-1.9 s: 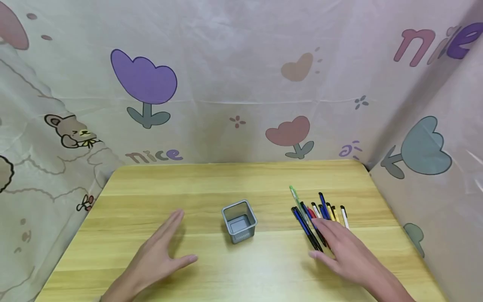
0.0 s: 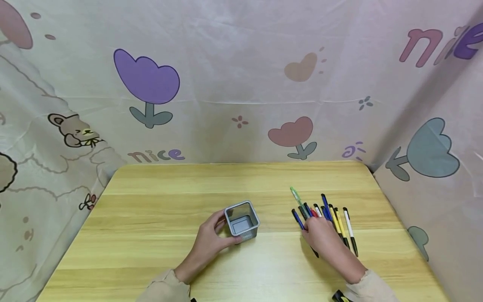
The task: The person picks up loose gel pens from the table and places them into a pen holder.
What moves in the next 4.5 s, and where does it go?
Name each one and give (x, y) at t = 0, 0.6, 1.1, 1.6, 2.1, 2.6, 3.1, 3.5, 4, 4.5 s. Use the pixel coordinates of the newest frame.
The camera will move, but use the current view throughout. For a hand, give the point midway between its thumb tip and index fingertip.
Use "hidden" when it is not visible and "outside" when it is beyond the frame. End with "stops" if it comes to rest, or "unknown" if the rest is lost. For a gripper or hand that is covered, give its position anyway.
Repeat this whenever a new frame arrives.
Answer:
blue gel pen: (306, 230) (306, 232) (305, 224) (295, 218) (281, 207) (268, 205) (264, 214) (263, 217) (258, 227) (249, 223)
left hand: (232, 227) (233, 229) (233, 230) (233, 230) (234, 232) (236, 233) stops
right hand: (303, 238) (302, 237) (301, 228) (291, 220) (275, 213) (262, 210) (258, 218) (258, 225) (257, 225) (278, 219)

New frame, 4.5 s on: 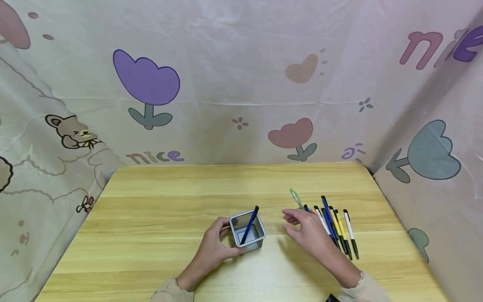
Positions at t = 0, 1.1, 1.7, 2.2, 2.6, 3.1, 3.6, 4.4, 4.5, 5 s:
black gel pen: hidden (307, 225) (306, 227) (308, 227) (300, 223) (293, 214) (282, 213) (273, 209) (271, 211) (267, 216)
right hand: (279, 221) (305, 231) (303, 232) (301, 230) (296, 223) (289, 214) (278, 213) (269, 213) (267, 214) (262, 220)

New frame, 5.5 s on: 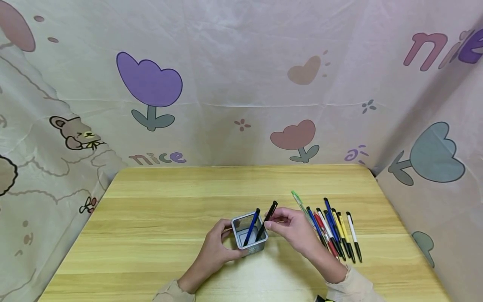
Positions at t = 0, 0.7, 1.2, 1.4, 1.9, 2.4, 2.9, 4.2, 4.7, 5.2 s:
black gel pen: (266, 221) (257, 228) stops
green gel pen: (302, 206) (302, 206) (302, 206) (302, 206) (302, 206) (303, 206) (303, 207) (293, 203) (286, 208) (277, 214)
right hand: (261, 225) (264, 227) (282, 222) (291, 217) (301, 214) (302, 213) (302, 215) (288, 211) (278, 216) (269, 222)

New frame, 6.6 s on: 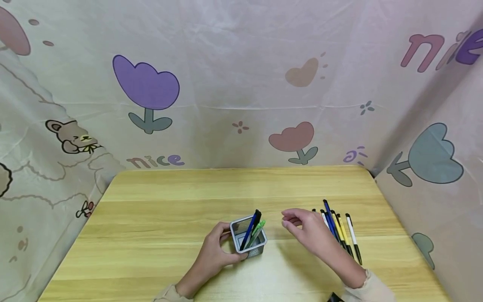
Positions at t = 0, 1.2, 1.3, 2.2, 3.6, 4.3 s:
blue gel pen: (314, 211) (320, 232) (319, 232) (318, 233) (300, 222) (286, 219)
right hand: (278, 221) (311, 225) (311, 225) (314, 228) (295, 215) (285, 215)

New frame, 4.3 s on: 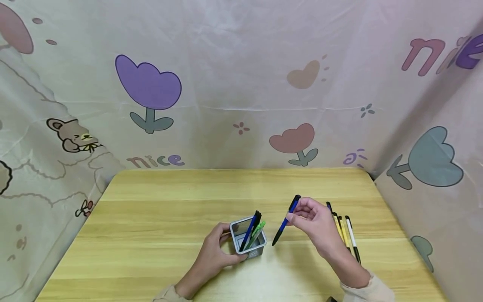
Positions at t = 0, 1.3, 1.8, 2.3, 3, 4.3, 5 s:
blue gel pen: (286, 221) (269, 230) (262, 241) stops
red gel pen: (332, 256) (332, 256) hidden hidden (327, 241) (325, 242) (320, 236)
right hand: (285, 217) (274, 223) (279, 221) (298, 221) (315, 223) (316, 228) (312, 220)

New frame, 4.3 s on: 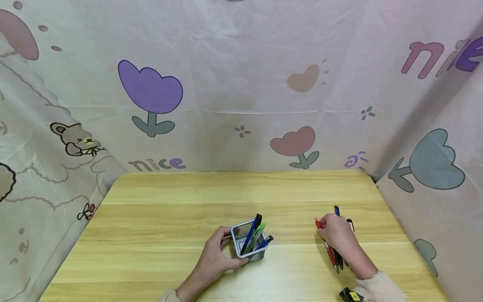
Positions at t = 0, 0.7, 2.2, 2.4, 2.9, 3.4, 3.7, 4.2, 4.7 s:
red gel pen: (327, 245) (322, 239) (299, 215) (294, 213) (280, 220) (271, 229) (260, 235) stops
right hand: (317, 231) (314, 223) (305, 202) (301, 203) (286, 212) (274, 222) (273, 224) (283, 221) (304, 219)

